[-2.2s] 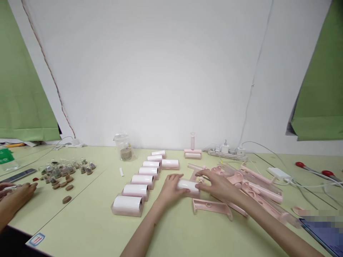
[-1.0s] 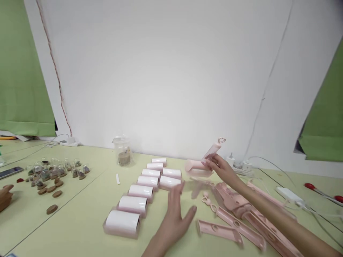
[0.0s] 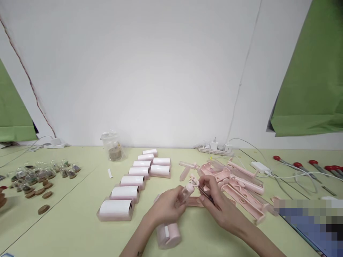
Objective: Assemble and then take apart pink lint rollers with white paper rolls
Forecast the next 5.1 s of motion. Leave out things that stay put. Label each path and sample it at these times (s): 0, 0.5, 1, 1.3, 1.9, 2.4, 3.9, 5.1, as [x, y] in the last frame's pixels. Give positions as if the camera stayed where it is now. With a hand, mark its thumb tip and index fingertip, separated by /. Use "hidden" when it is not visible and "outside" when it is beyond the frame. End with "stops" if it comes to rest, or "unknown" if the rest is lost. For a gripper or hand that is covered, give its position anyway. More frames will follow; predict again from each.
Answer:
white paper roll: [163, 233] [161, 207] [173, 214] [178, 208] [172, 167] [181, 195] [178, 194] [182, 197]
translucent roller cover: [161, 238] [162, 241] [173, 223] [175, 218] [161, 190] stops
pink roller frame: [174, 234] [169, 198] [179, 207] [179, 200] [174, 163] [190, 195] [181, 213] [181, 222]
translucent pink roller handle: [186, 192] [191, 212] [171, 179] [175, 183] [192, 152] [213, 190] hidden hidden
small metal tool: [206, 194] hidden hidden hidden hidden hidden [206, 198] [194, 192]
left hand: [184, 206]/[186, 202] [196, 219]/[191, 222] [176, 186]/[175, 182] [177, 195]/[170, 172] [165, 193]/[155, 171] [194, 190]/[186, 179] [184, 195]/[180, 189] [186, 203]/[184, 193]
right hand: [199, 193]/[198, 186] [195, 208]/[203, 212] [195, 174]/[190, 171] [197, 175]/[196, 171] [187, 155]/[186, 154] [200, 182]/[201, 187] [197, 194]/[197, 197] [199, 197]/[195, 189]

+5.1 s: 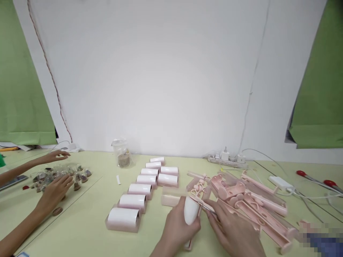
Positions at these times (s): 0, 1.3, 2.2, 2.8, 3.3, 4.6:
white paper roll: [191, 211] [178, 192] [160, 200] [159, 193] [177, 179] [159, 179]
pink roller frame: [190, 238] [199, 238] stops
small metal tool: [204, 206] [215, 179] [182, 197] [188, 164] hidden hidden
left hand: [195, 217]/[193, 205] [186, 185]/[178, 183] [167, 197]/[164, 188] [165, 191]/[157, 183] [181, 185]/[179, 174] [165, 179]/[158, 174]
right hand: [210, 211]/[205, 203] [214, 180]/[210, 179] [181, 196]/[176, 196] [185, 170]/[184, 171] [178, 176]/[181, 181] [179, 175]/[176, 177]

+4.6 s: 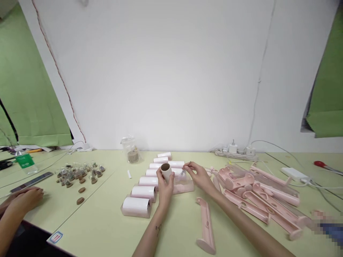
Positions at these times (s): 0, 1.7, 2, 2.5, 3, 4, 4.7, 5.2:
white paper roll: [167, 172] [172, 182] stops
pink roller frame: [206, 224] [211, 203] [219, 189] hidden hidden hidden hidden hidden
pile of pink plastic parts: [252, 191] [252, 191] [253, 189] [251, 189] [245, 184] [255, 186] stops
white paper roll: [136, 206] [136, 206] [136, 206] [136, 206] [136, 206] [136, 206] [182, 201] [218, 198]
translucent roller cover: [135, 213] [135, 213] [135, 213] [135, 213] [135, 213] [135, 213] [178, 207] [211, 203]
left hand: [173, 173]/[165, 168] [223, 221]/[209, 191] [234, 202]/[214, 178] [231, 201]/[215, 180] [223, 193]/[205, 173] [212, 186]/[207, 174] unknown

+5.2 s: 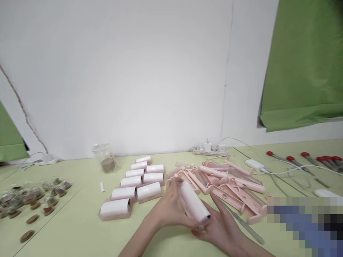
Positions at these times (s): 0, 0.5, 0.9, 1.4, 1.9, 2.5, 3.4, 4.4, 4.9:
white paper roll: [193, 201] [211, 204] [211, 212] [213, 215] [208, 237] [212, 238] [195, 209] [197, 215] [184, 215]
translucent roller cover: [187, 208] [201, 206] [159, 216] [153, 214] stops
round pink end cap: hidden hidden [200, 206] [200, 204] [196, 207] [198, 211] [192, 208] hidden hidden
round pink end cap: hidden hidden [203, 222] [204, 227] [202, 254] [206, 256] hidden [199, 239] [188, 237]
left hand: [203, 228]/[185, 183] [210, 214]/[213, 181] [159, 231]/[152, 206] [203, 204]/[201, 196] [195, 210]/[200, 201] [199, 222]/[204, 206] [193, 220]/[195, 198] [190, 194]/[194, 191] [183, 197]/[181, 195]
right hand: [208, 195]/[191, 198] [210, 192]/[199, 193] [210, 194]/[197, 196] [214, 195]/[199, 195] [200, 209]/[198, 249] [201, 211]/[203, 251] [209, 198]/[201, 198] [195, 213]/[191, 178] [194, 176]/[197, 177]

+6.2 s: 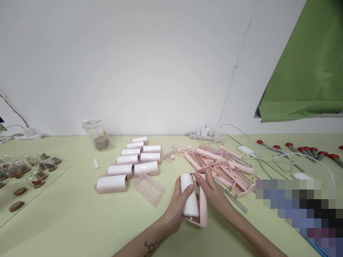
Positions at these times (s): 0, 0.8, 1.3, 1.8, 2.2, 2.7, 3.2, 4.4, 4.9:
white paper roll: [189, 195] [195, 207] [201, 216] [190, 199] [206, 180] [180, 195] [186, 200] stops
translucent roller cover: [150, 189] [150, 189] [150, 189] [150, 189] [168, 200] [185, 203] [185, 205] stops
pink roller frame: [202, 203] [202, 220] [212, 226] [197, 204] [217, 183] [180, 185] [186, 192] stops
left hand: [193, 185]/[189, 176] [200, 242]/[201, 204] [203, 247]/[208, 207] [197, 234]/[178, 168] [160, 205]/[170, 182] [181, 207]/[166, 171] [182, 207]/[172, 174] [182, 206]/[176, 187] [182, 207]/[174, 189]
right hand: [196, 175]/[198, 179] [218, 210]/[213, 211] [221, 215]/[221, 217] [198, 196]/[188, 190] [212, 165]/[203, 163] [181, 188]/[172, 179] [179, 170]/[169, 165] [194, 178]/[190, 184] [184, 183]/[189, 173]

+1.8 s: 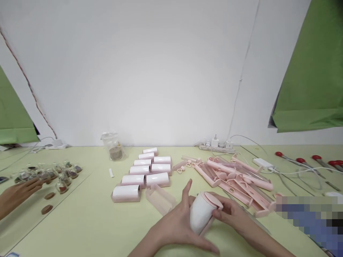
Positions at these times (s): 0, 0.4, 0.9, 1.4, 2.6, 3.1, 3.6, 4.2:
white paper roll: [203, 212] [219, 193] [192, 208] [198, 214] [197, 215] [198, 216] [199, 216] [189, 215]
translucent roller cover: [161, 199] [180, 213] [197, 217] [197, 219] [196, 220] [197, 221] [199, 220] [189, 219]
pink roller frame: [210, 218] [230, 197] [191, 197] [198, 206] [197, 204] [197, 206] [196, 208] [191, 207]
translucent pink roller handle: hidden hidden hidden hidden [197, 194] [193, 196] [196, 199] [190, 190]
left hand: [211, 249]/[189, 180] [172, 218]/[181, 194] [194, 221]/[176, 183] [194, 222]/[182, 186] [194, 221]/[188, 199] [195, 222]/[185, 202] [193, 227]/[185, 204] [202, 200]/[189, 170]
right hand: [210, 209]/[200, 203] [224, 178]/[215, 176] [193, 200]/[183, 191] [189, 182]/[180, 176] [205, 190]/[202, 197] [195, 195]/[200, 184] [190, 191]/[206, 199] [188, 173]/[189, 171]

